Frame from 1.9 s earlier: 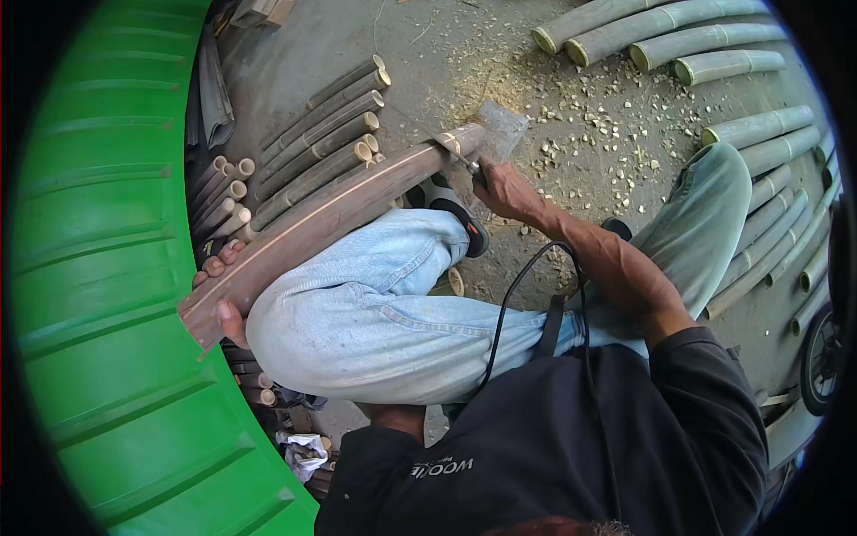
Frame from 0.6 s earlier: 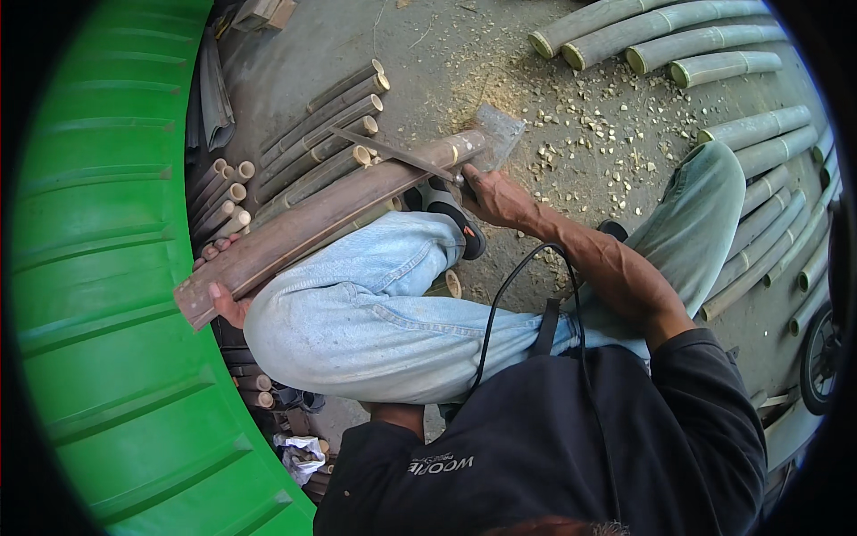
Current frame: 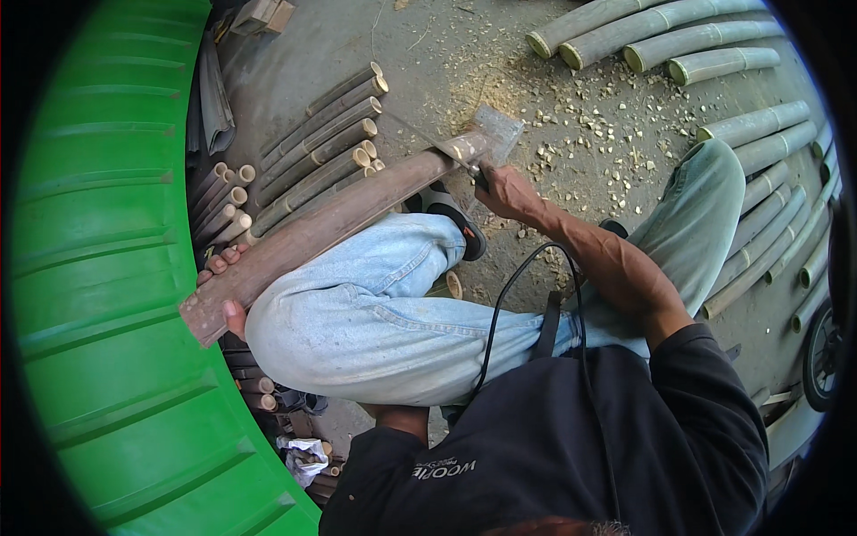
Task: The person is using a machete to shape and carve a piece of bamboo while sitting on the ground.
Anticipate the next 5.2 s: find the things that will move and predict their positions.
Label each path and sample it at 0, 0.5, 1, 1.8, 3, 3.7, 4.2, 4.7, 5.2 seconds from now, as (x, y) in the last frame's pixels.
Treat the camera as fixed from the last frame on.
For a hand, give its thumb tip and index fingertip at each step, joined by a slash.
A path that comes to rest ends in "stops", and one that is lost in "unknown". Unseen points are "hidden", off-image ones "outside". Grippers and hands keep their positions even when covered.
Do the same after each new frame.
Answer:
brown bamboo tube: (335, 220) (331, 221) (331, 218) (329, 217) (327, 225) (323, 228) (342, 190) (332, 156) (330, 158)
machete with black handle: (441, 149) (467, 148) (450, 162) (483, 152) (480, 157) (469, 156) (484, 116) (456, 127) (455, 123)
left hand: (228, 308)/(202, 271) (231, 307)/(198, 268) (239, 320)/(197, 269) (244, 329)/(202, 277) (233, 281)/(219, 251) (244, 295)/(215, 246) (313, 178)/(316, 184) (303, 135)/(299, 141) (305, 140)/(294, 146)
right hand: (481, 187)/(485, 177) (485, 182)/(493, 175) (481, 190)/(484, 180) (498, 174)/(504, 169) (495, 183)/(500, 177) (500, 181)/(508, 176) (517, 160)/(523, 152) (488, 171)/(500, 163) (489, 176)/(499, 171)

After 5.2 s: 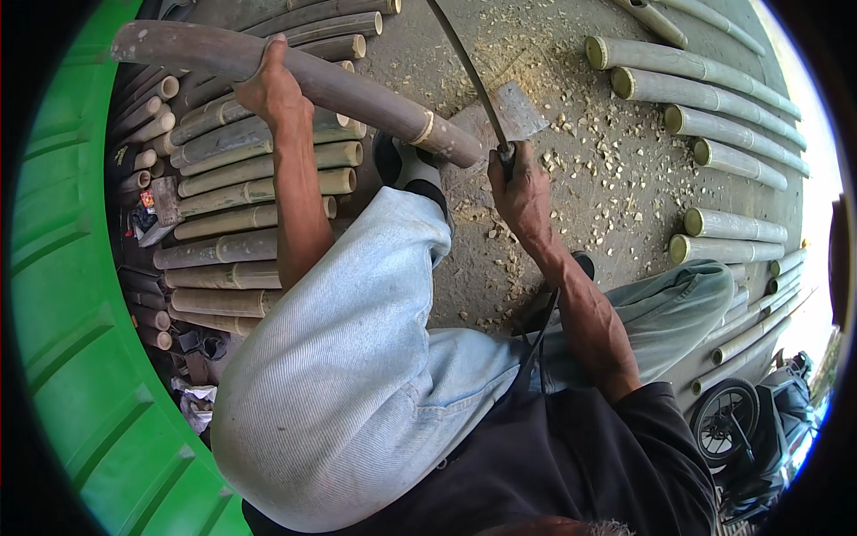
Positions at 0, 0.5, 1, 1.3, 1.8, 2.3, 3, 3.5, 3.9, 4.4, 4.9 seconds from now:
brown bamboo tube: (305, 75) (306, 75) (307, 68) (307, 73) (294, 98) (297, 88) (296, 89) (298, 98) (297, 107) stops
machete with black handle: (482, 91) (480, 118) (478, 130) (502, 93) (485, 107) (500, 82) (479, 125) (481, 131) (472, 126) (478, 136) (476, 139)
left hand: (282, 41)/(261, 43) (286, 36)/(274, 39) (291, 31)/(275, 35) (290, 33)/(275, 38) (267, 60)/(248, 68) (273, 50)/(264, 59) (267, 54)/(248, 63) (264, 64)/(253, 70) (266, 69)/(256, 82) (268, 67)/(247, 82) (265, 70)/(256, 86)
right hand: (495, 170)/(508, 168) (492, 179)/(506, 180) (493, 182)/(506, 184) (499, 168)/(511, 171) (502, 177)/(516, 171) (504, 171)/(518, 166) (495, 174)/(509, 177) (501, 183)/(511, 188) (493, 182)/(506, 180) (498, 187)/(509, 189) (496, 192)/(505, 192)

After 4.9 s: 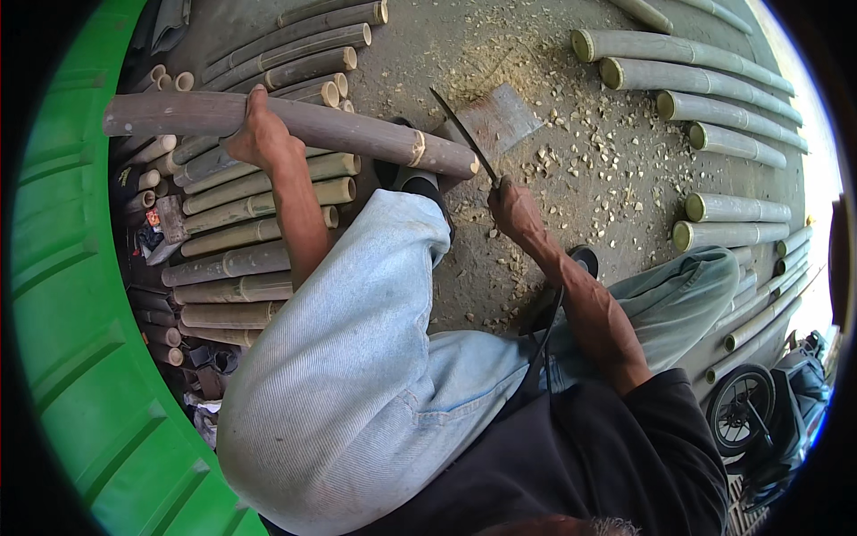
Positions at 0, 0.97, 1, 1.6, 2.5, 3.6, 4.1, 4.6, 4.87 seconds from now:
machete with black handle: (470, 141) (477, 133) (477, 134) (475, 139) (469, 137) (472, 124) (474, 119) (475, 98) (471, 130)
left hand: (258, 87)/(251, 103) (261, 79)/(247, 83) (261, 79)/(247, 82) (256, 80)/(248, 86) (252, 87)/(247, 89) (251, 81)/(244, 91) (253, 76)/(243, 83) stops
right hand: (494, 191)/(502, 191) (492, 166)/(504, 168) (491, 171)/(503, 172) (498, 187)/(508, 188) (492, 187)/(504, 186) (491, 173)/(505, 172) (496, 174)/(509, 175) (496, 168)/(509, 167) (493, 184)/(504, 186)

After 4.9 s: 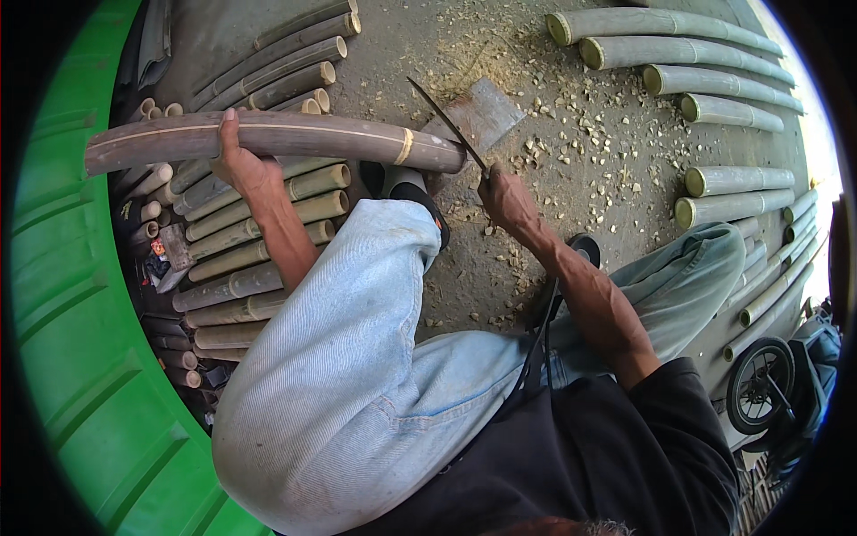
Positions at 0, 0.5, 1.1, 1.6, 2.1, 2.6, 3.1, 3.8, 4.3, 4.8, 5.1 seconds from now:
brown bamboo tube: (274, 134) (280, 146) (282, 143) (283, 154) (282, 149) (285, 152) (281, 151) (276, 153) (277, 156) stops
machete with black handle: (454, 130) (461, 138) (446, 98) (456, 122) (442, 99) (450, 86) (446, 96) (448, 128) (450, 117) (444, 99) (453, 130)
left hand: (227, 114)/(230, 111) (227, 119)/(228, 127) (226, 127)/(231, 125) (224, 130)/(226, 135) (225, 127)/(228, 128) (223, 134)/(227, 128) (211, 135)/(216, 133) (210, 139)/(216, 135) (212, 144)/(221, 134) (213, 155)/(222, 138) (217, 159)/(227, 137)
right hand: (482, 182)/(494, 182) (485, 182)/(497, 183) (477, 167)/(491, 162) (486, 175)/(498, 172) (480, 162)/(491, 163) (479, 163)/(491, 161) (478, 167)/(491, 164) (478, 179)/(492, 177) (481, 172)/(494, 168) (476, 170)/(488, 165) (477, 182)/(490, 180)

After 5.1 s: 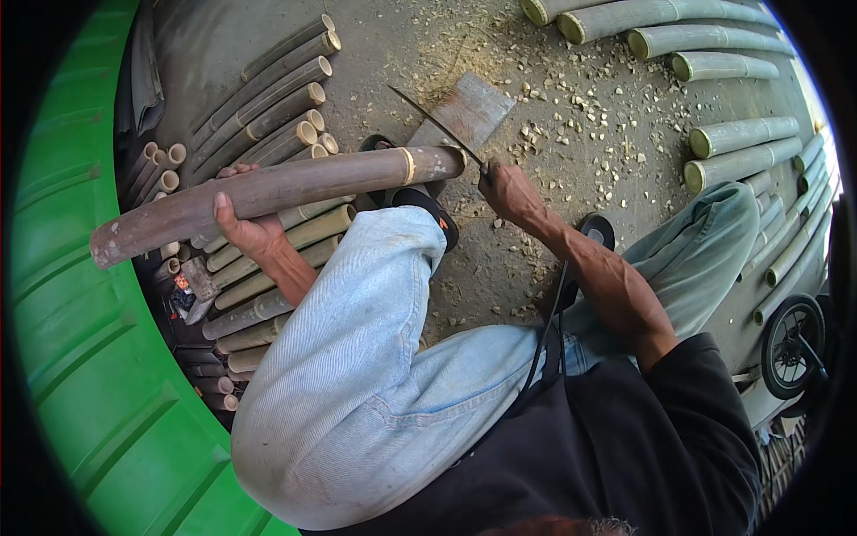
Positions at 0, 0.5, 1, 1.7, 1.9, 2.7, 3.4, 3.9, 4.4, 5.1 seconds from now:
brown bamboo tube: (281, 188) (280, 182) (327, 47) (382, 79) (336, 56) (230, 89) (278, 134) (277, 137) (275, 142) (278, 150)
machete with black handle: (445, 130) (445, 118) (481, 113) (483, 116) (484, 114) (536, 99) (449, 115) (440, 99) (438, 85) (448, 140)
left hand: (220, 197)/(226, 174) (219, 187)/(222, 163) (419, 114)/(403, 101) (393, 98)/(412, 110) (306, 84)/(343, 63) (241, 59)/(207, 76) (254, 107)/(243, 116) (254, 108)/(244, 116) (254, 115)/(238, 121) (241, 136)/(239, 134)
right hand: (477, 177)/(490, 173) (484, 172)/(496, 171) (499, 163)/(509, 162) (499, 162)/(510, 164) (500, 164)/(509, 163) (527, 138)/(537, 148) (482, 165)/(497, 160) (475, 160)/(487, 154) (475, 158)/(487, 152) (480, 184)/(495, 186)

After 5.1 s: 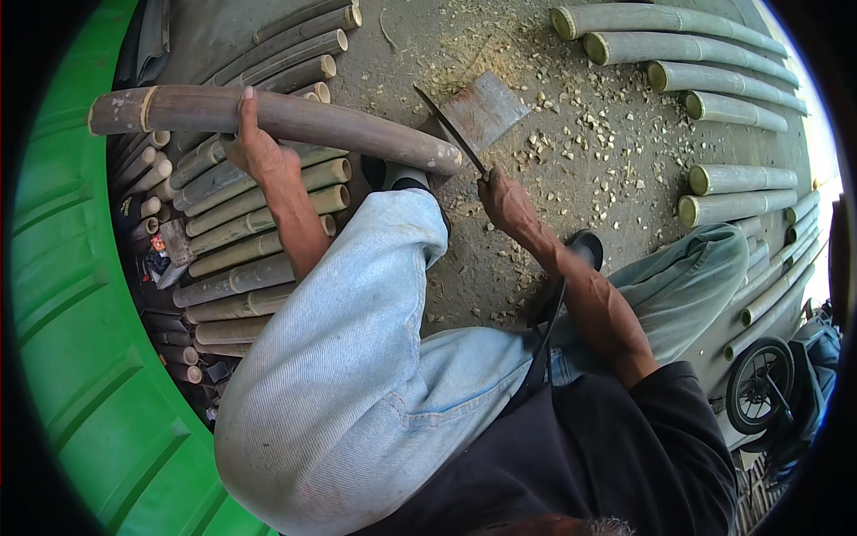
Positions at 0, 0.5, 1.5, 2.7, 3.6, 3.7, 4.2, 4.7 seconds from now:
brown bamboo tube: (281, 117) (280, 125) (281, 127) (282, 129) (280, 131) (279, 131) (288, 137) (287, 135)
machete with black handle: (455, 135) (451, 128) (457, 86) (463, 130) (457, 122) (456, 91) (463, 125) (448, 98)
left hand: (246, 95)/(243, 94) (249, 95)/(239, 101) (253, 103)/(245, 103) (244, 96)/(224, 107) (243, 106)/(235, 105) (241, 110)/(244, 106) (245, 106)/(240, 114) (244, 104)/(232, 114)
right hand: (481, 185)/(495, 188) (479, 177)/(493, 178) (482, 164)/(493, 162) (485, 172)/(499, 174) (486, 176)/(499, 178) (485, 165)/(499, 164) (487, 176)/(500, 174) (484, 162)/(498, 161)

